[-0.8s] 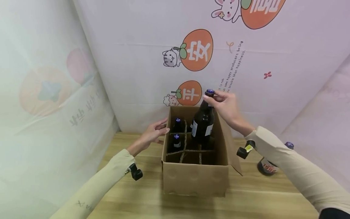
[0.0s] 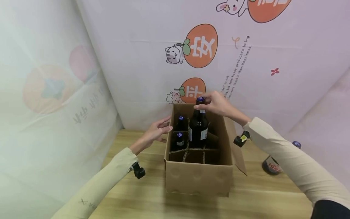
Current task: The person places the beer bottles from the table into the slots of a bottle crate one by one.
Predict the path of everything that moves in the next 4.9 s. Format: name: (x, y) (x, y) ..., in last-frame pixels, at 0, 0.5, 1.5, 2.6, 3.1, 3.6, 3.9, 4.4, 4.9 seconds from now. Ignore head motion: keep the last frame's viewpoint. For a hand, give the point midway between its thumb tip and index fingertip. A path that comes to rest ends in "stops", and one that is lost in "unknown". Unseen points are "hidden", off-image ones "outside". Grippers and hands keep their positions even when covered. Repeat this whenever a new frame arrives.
brown beer bottle with blue cap: (198, 126) (195, 131) (198, 137) (198, 140) stops
right hand: (199, 106) (194, 116) (202, 131) (212, 125) (235, 117) (255, 124) (267, 127) unknown

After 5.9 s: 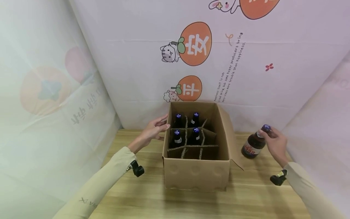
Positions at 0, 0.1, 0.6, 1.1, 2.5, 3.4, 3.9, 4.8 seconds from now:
brown beer bottle with blue cap: (255, 144) (255, 144) (249, 145) (250, 141) (259, 119) (222, 115) (197, 131) (191, 146)
right hand: (266, 129) (266, 129) (258, 128) (259, 123) (272, 92) (237, 85) (204, 107) (193, 132)

